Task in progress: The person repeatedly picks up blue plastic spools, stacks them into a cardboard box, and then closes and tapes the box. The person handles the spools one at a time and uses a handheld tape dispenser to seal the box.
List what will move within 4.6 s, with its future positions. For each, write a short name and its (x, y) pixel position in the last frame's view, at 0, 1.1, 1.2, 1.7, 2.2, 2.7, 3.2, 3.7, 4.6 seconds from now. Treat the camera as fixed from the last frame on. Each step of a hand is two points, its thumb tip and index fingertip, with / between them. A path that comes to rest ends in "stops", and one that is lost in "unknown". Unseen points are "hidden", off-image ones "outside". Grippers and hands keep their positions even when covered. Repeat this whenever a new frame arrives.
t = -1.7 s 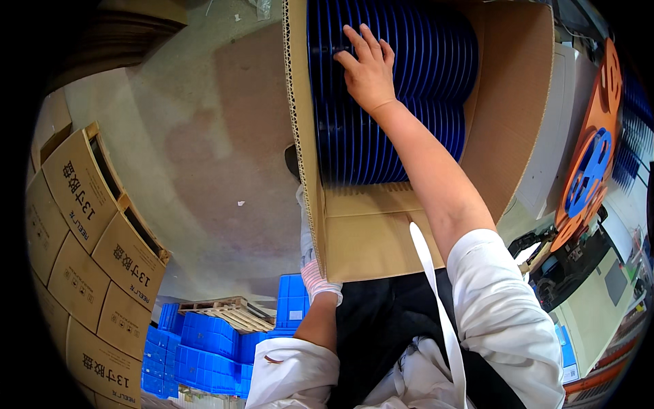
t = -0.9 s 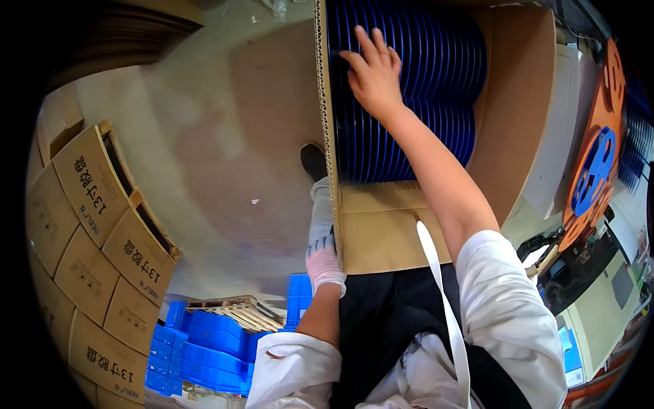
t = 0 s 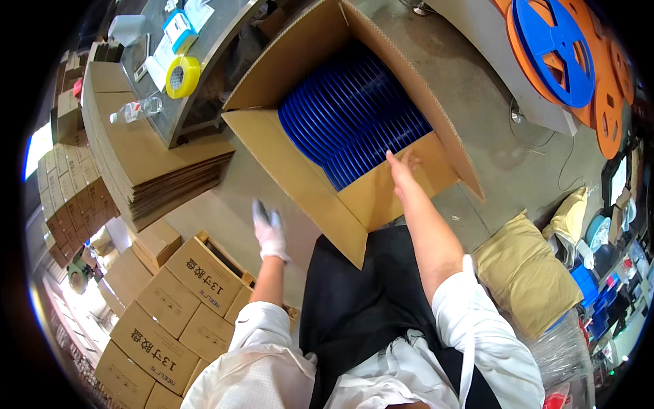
cardboard box of blue spools: (349, 133) (365, 125) (359, 121) (345, 120) (348, 107) (364, 111) (370, 121) (360, 121) (360, 121)
blue and orange tape dispenser: hidden outside outside outside outside outside (349, 124) (334, 127) (357, 122)
left hand: (274, 210)/(257, 200) (263, 103)/(265, 82) (250, 107)/(249, 88) (292, 58)/(289, 56) (320, 64)/(320, 63) (338, 59)/(332, 60) (328, 60)/(322, 55) (317, 88)/(318, 66) (324, 79)/(335, 99)
right hand: (386, 148)/(413, 151) (401, 175)/(416, 164) (408, 162)/(413, 150) (381, 125)/(388, 102) (322, 13)/outside outside (365, 124)/(369, 128) (350, 125)/(355, 134) (377, 122)/(370, 131)

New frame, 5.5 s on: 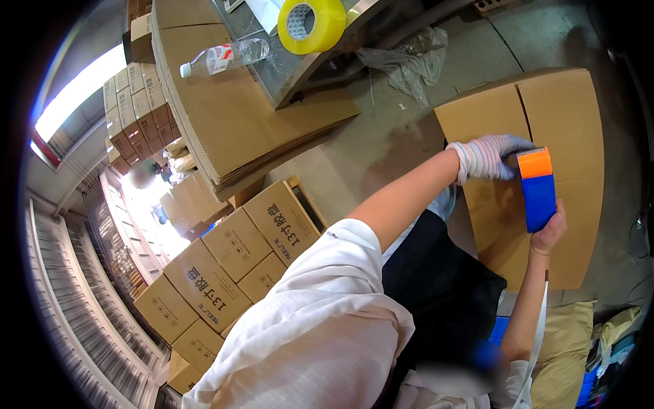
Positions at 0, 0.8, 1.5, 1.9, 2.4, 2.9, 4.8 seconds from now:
blue and orange tape dispenser: (538, 188) (540, 192) (538, 210) (533, 205) (525, 218) (519, 232) (517, 228)
left hand: (518, 175)/(530, 152) (529, 159)/(532, 157) (530, 195)/(541, 179) (533, 178)/(534, 173) (519, 195)/(533, 188) (507, 226)/(529, 212) (502, 209)/(524, 215)
right hand: (560, 213)/(545, 204) (559, 220)/(548, 198) (556, 242)/(543, 212) (553, 239)/(540, 209) (531, 257)/(534, 219) (516, 262)/(521, 233) (521, 258)/(520, 225)

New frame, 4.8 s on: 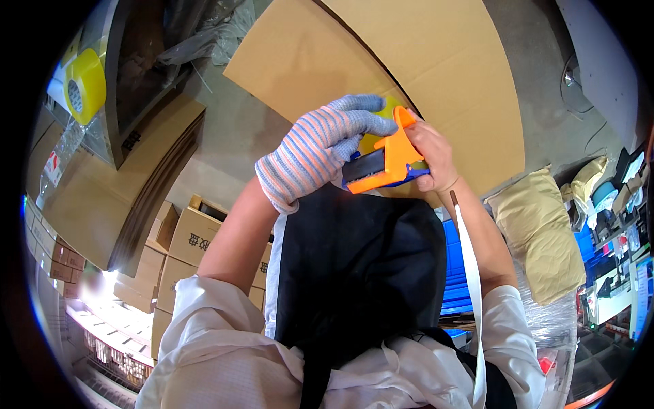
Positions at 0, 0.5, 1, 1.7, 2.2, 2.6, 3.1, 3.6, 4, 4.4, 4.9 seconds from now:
blue and orange tape dispenser: (386, 149) (387, 147) (434, 105) (463, 82) (466, 118) (467, 122) (464, 121) (462, 120) (461, 122) (461, 116) (467, 119)
left hand: (352, 136)/(388, 128) (357, 116)/(400, 94) (408, 123)/(408, 87) (444, 105)/(416, 56) (462, 137)/(444, 83) stops
right hand: (416, 181)/(401, 137) (424, 175)/(404, 135) (488, 109)/(433, 98) (486, 118)/(515, 102) (464, 107)/(485, 91) (475, 99)/(487, 92) (469, 105)/(488, 101) (480, 94)/(484, 91) (478, 99)/(490, 103) (482, 99)/(488, 103) (486, 88)/(487, 86)

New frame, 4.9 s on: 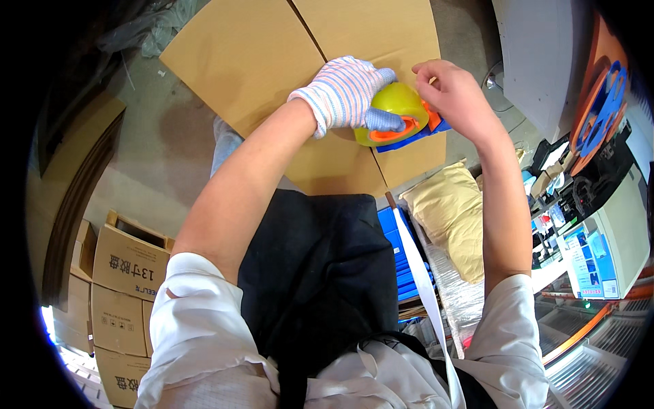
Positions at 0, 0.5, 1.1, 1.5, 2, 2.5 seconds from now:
right hand: (421, 86)/(421, 85) (413, 89)/(403, 82) (407, 83)/(403, 78) (414, 88)/(408, 80) (411, 87)/(406, 80) (408, 83)/(405, 78)

